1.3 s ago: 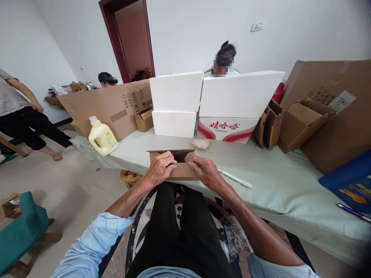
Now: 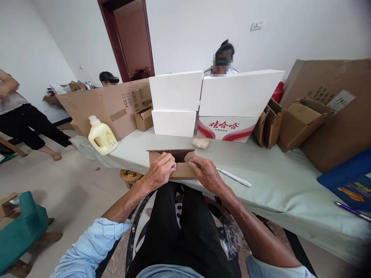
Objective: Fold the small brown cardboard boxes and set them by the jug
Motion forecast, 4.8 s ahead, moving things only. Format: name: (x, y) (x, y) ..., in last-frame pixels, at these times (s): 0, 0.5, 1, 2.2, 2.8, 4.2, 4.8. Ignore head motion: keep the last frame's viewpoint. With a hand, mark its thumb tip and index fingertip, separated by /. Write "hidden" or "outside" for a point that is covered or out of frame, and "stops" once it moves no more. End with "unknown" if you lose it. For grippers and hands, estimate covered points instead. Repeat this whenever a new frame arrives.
small brown cardboard box: (177, 166) (176, 176) (172, 184) stops
left hand: (174, 165)/(174, 171) (167, 170)/(167, 176) (162, 168)/(159, 171) (177, 190)/(174, 189) (174, 186)/(173, 193) (176, 193)/(170, 195) (173, 192)/(169, 197)
right hand: (190, 163)/(192, 170) (187, 170)/(190, 179) (188, 177)/(189, 189) (186, 179)/(185, 191) (187, 179)/(185, 192) (185, 183)/(184, 195) (184, 183)/(183, 196)

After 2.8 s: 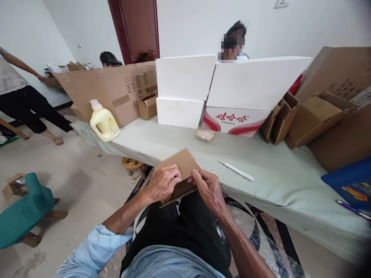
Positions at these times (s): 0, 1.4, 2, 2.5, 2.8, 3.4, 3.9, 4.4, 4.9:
small brown cardboard box: (181, 175) (179, 174) (179, 175) (177, 177) (178, 178) (186, 180) (177, 183) (173, 184) (177, 182)
scrap of clear tape: hidden hidden hidden (168, 173) (167, 172) (184, 140) hidden hidden hidden
left hand: (179, 176)/(177, 183) (180, 183)/(175, 184) (177, 181)/(173, 186) (172, 175)/(170, 179) (171, 169)/(169, 174) (190, 136)/(182, 140) (208, 130)/(208, 132) (209, 140)/(209, 136) (208, 127)/(211, 126)
right hand: (192, 170)/(189, 182) (190, 173)/(188, 185) (190, 174)/(187, 186) (191, 175)/(187, 187) (192, 176)/(190, 188) (196, 187)/(195, 201) (176, 200)/(174, 211) (174, 202)/(170, 211) (195, 187)/(189, 202)

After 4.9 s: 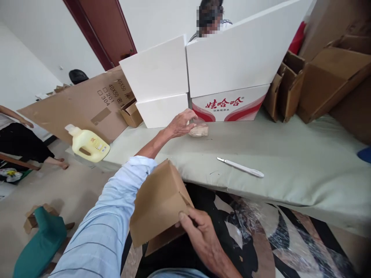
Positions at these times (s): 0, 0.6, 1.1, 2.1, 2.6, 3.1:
small brown cardboard box: (161, 205) (164, 183) (163, 173) (163, 169) (169, 165) (351, 123)
left hand: (192, 124)/(196, 122) (141, 186)/(155, 177) (142, 181)/(159, 163) (140, 160)/(129, 153) (144, 154)/(133, 149) (153, 164)/(149, 158)
right hand: (181, 210)/(180, 229) (189, 166)/(195, 171) (181, 186)/(179, 168) (188, 156)/(193, 145) unknown

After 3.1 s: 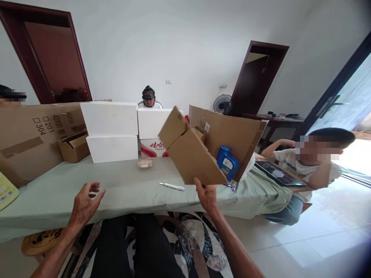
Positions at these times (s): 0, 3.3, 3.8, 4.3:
small brown cardboard box: (190, 151) hidden (194, 140) (194, 140)
small brown cardboard box: (75, 148) (69, 151) (101, 178) (121, 191)
left hand: (106, 189)/(99, 185) (57, 157)/(56, 159) (78, 189)/(69, 198) unknown

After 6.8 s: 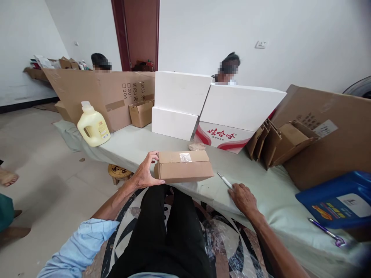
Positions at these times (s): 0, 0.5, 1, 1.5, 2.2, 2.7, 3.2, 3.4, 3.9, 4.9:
small brown cardboard box: (184, 166) (185, 169) (185, 170) (186, 171) (186, 172) (189, 175) (189, 174) (187, 174) (185, 172) (184, 172)
white craft knife: (226, 181) (203, 176) (199, 177) (201, 176) (203, 177) (210, 175) (233, 173) (243, 172) (234, 195) (234, 195)
left hand: (163, 181)/(158, 160) (164, 184)/(162, 163) (165, 186)/(163, 164) (165, 187)/(163, 165) (165, 187)/(165, 166) (166, 186)/(167, 169) (164, 188)/(166, 169) (163, 188)/(165, 168) (160, 188)/(164, 163) (176, 173)/(180, 167)
right hand: (231, 189)/(231, 191) (212, 184)/(207, 181) (209, 183)/(204, 181) (211, 182)/(205, 182) (214, 179)/(208, 180) (216, 173)/(221, 182) unknown

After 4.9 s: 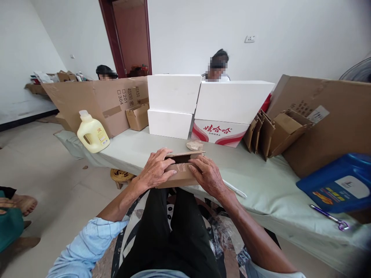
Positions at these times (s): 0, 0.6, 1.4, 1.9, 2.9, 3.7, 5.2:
small brown cardboard box: (181, 168) (180, 170) (181, 169) (177, 173) (175, 184) (177, 186) (177, 183)
scrap of clear tape: (181, 168) hidden hidden (172, 164) (162, 164) hidden hidden
left hand: (173, 170)/(176, 164) (175, 163)/(176, 166) (178, 168)/(177, 173) (171, 164)/(170, 169) (161, 161)/(158, 167) (170, 188)/(168, 192) (171, 186)/(171, 195)
right hand: (190, 164)/(187, 163) (189, 163)/(186, 164) (188, 164)/(184, 165) (190, 160)/(187, 167) (193, 176)/(190, 186) (193, 183)/(191, 194) (186, 183)/(184, 194)

